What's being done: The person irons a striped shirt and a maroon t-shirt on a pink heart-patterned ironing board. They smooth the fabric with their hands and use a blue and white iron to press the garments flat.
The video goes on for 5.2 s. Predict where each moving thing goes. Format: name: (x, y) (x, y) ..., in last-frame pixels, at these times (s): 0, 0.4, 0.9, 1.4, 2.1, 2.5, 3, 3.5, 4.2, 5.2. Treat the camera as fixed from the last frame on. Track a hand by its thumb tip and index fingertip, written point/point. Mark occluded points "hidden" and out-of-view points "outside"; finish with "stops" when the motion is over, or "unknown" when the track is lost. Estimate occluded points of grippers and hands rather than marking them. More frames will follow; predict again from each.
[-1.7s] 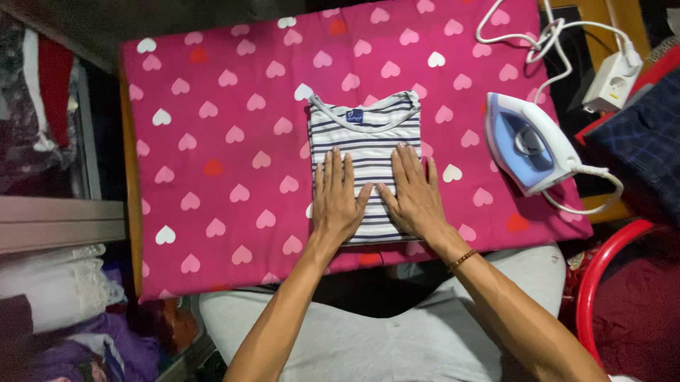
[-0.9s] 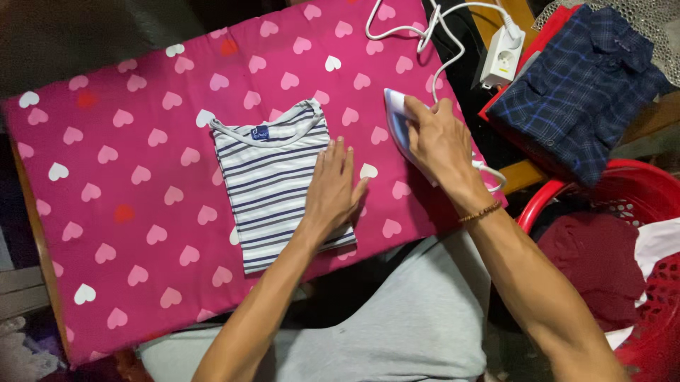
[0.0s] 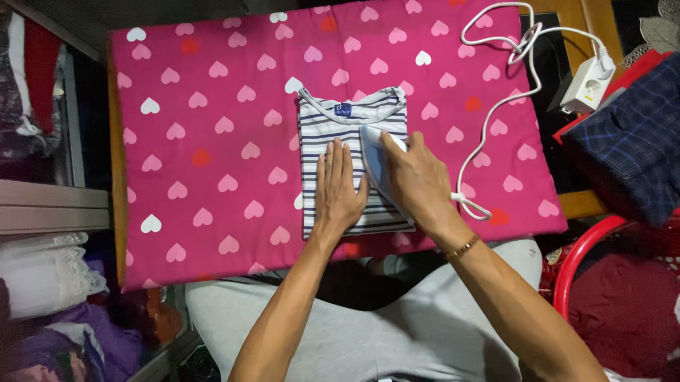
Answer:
blue and white iron: (391, 172) (421, 154) (421, 158) (346, 163) (333, 152) (342, 192) (329, 186) (385, 211) (415, 199) (527, 168)
left hand: (366, 177)/(343, 145) (372, 176)/(348, 144) (360, 182)/(336, 154) (328, 189)/(312, 167) (320, 188)/(303, 168) (303, 184)/(297, 171) (307, 187)/(294, 174) (349, 186)/(336, 166) (383, 176)/(367, 148) (353, 172)/(343, 152)
right hand: (389, 158)/(382, 134) (419, 136)/(414, 113) (418, 139)/(414, 117) (339, 154)/(327, 128) (336, 143)/(315, 117) (328, 170)/(318, 153) (315, 179)/(305, 151) (383, 205)/(368, 177) (414, 186)/(407, 161) (458, 152)/(492, 120)

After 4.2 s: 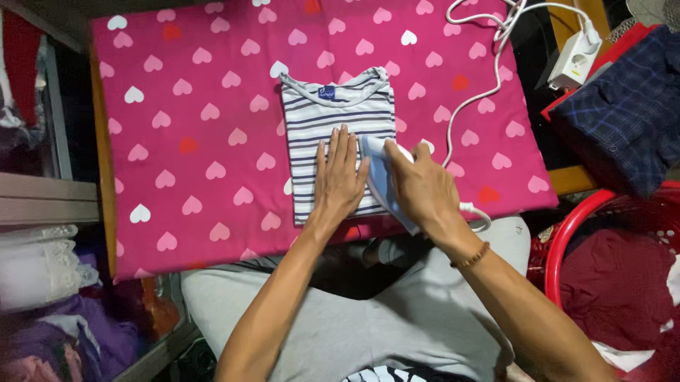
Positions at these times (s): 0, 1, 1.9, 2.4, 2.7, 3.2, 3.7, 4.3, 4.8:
white and navy striped shirt: (340, 149) (340, 149) (350, 169) (525, 128) (611, 143) (652, 116) (629, 133) (615, 117) (612, 119)
blue and white iron: (397, 183) (504, 149) (504, 136) stops
maroon t-shirt: (618, 289) (618, 289) (618, 289) (618, 289) (618, 289) (618, 289) (618, 289) (618, 289) (599, 279)
left hand: (367, 162)/(350, 135) (338, 159)/(327, 140) (323, 166)/(311, 157) (522, 106)/(504, 94) (643, 105)/(626, 91) (676, 75)/(667, 63) (606, 115)/(621, 100) (612, 137)/(627, 114) (598, 247)/(630, 238)
right hand: (395, 169)/(388, 145) (439, 135)/(470, 100) (387, 169)/(396, 156) (584, 146)/(598, 139) (651, 172)/(668, 173) outside (651, 178)/(663, 167) (596, 155)/(639, 120) (592, 271)/(621, 257)

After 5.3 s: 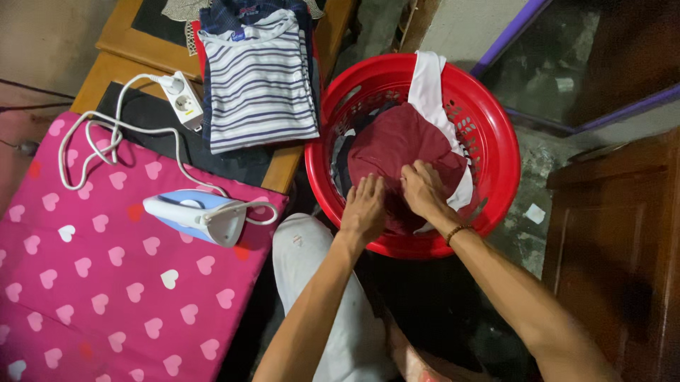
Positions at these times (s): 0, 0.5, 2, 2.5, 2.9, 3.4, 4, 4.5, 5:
maroon t-shirt: (404, 161) (378, 205) outside outside outside outside outside outside outside
left hand: (378, 210)/(379, 175) (359, 190)/(361, 180) outside outside outside outside outside outside outside
right hand: (403, 179)/(406, 176) (348, 199)/(350, 170) (166, 348)/(128, 326) outside (177, 298)/(164, 289) (180, 312)/(186, 300) (110, 368)/(101, 362) (140, 342)/(138, 340) (169, 320)/(170, 307)

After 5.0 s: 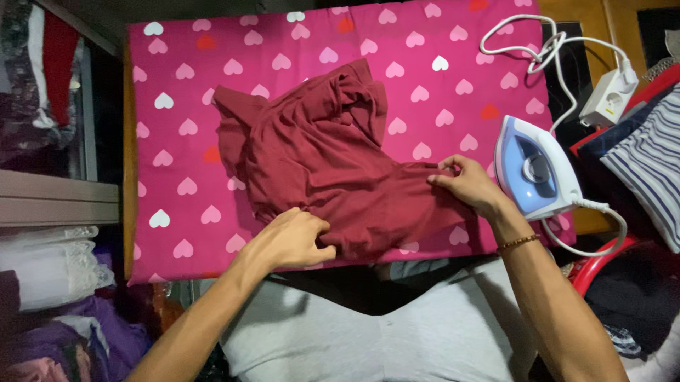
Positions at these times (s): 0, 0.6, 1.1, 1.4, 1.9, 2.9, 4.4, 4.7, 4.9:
blue and white iron: (535, 169) (535, 169) (535, 169) (535, 169) (535, 169) (480, 176) (398, 228) (398, 199) (396, 202)
left hand: (330, 248)/(315, 238) (344, 128)/(351, 112) (385, 246)/(384, 224) (380, 255)/(376, 238) (413, 180)/(408, 151) (410, 209)/(401, 174) (355, 198)/(350, 173) (364, 195)/(361, 171) (361, 197)/(359, 172)
right hand: (432, 177)/(438, 170) (436, 177)/(427, 172) (444, 181)/(447, 170) (451, 193)/(458, 188) (413, 188)/(419, 159) (483, 167)/(486, 139) (392, 221)/(389, 196) (393, 194)/(391, 161) (390, 194)/(388, 166)

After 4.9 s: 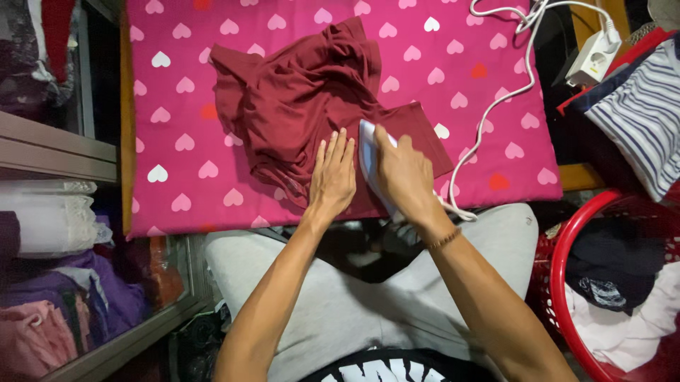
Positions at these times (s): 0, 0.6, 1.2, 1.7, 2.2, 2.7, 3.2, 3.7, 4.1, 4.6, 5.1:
blue and white iron: (387, 168) (441, 160) (412, 156) (398, 153) (440, 148) (415, 165) (399, 189) (393, 171) (378, 178) (388, 198) (414, 184)
left hand: (352, 163)/(350, 138) (360, 168)/(348, 141) (363, 135)/(366, 109) (360, 130)/(359, 106) (377, 159)/(365, 124) (373, 179)/(360, 146) (364, 170)/(356, 144) (355, 163)/(353, 143) (333, 167)/(336, 149) (343, 171)/(338, 152) (363, 170)/(353, 141)
right hand: (381, 155)/(379, 127) (440, 142)/(443, 119) (410, 136)/(406, 116) (395, 136)/(391, 107) (439, 130)/(439, 104) (409, 146)/(409, 127) (394, 181)/(390, 158) (387, 154)/(386, 134) (375, 173)/(368, 138) (383, 197)/(371, 171) (411, 167)/(406, 145)

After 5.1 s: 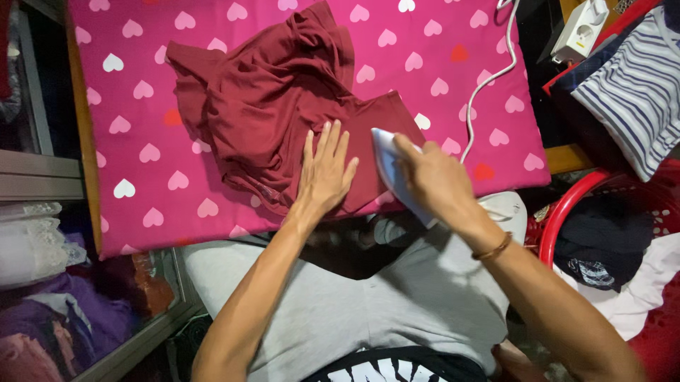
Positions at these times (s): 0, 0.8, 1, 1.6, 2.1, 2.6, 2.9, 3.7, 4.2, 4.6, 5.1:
blue and white iron: (409, 176) (381, 147) (384, 148) (423, 144) (414, 143) (394, 156) (388, 150) (425, 165) (403, 144) (388, 160) (382, 198)
left hand: (356, 163)/(345, 133) (347, 148)/(341, 120) (343, 143)/(342, 120) (354, 156)/(346, 125) (359, 127)/(360, 101) (351, 115)/(351, 92) (340, 105)/(344, 86) (369, 171)/(357, 134) (362, 163)/(353, 135) (349, 155)/(346, 136) (336, 149)/(340, 134)
right hand: (405, 160)/(399, 137) (378, 137)/(372, 102) (379, 133)/(375, 105) (426, 127)/(415, 99) (412, 126)/(404, 100) (386, 145)/(381, 117) (379, 133)/(377, 111) (423, 152)/(416, 127) (398, 125)/(393, 106) (388, 145)/(378, 114) (379, 199)/(363, 165)

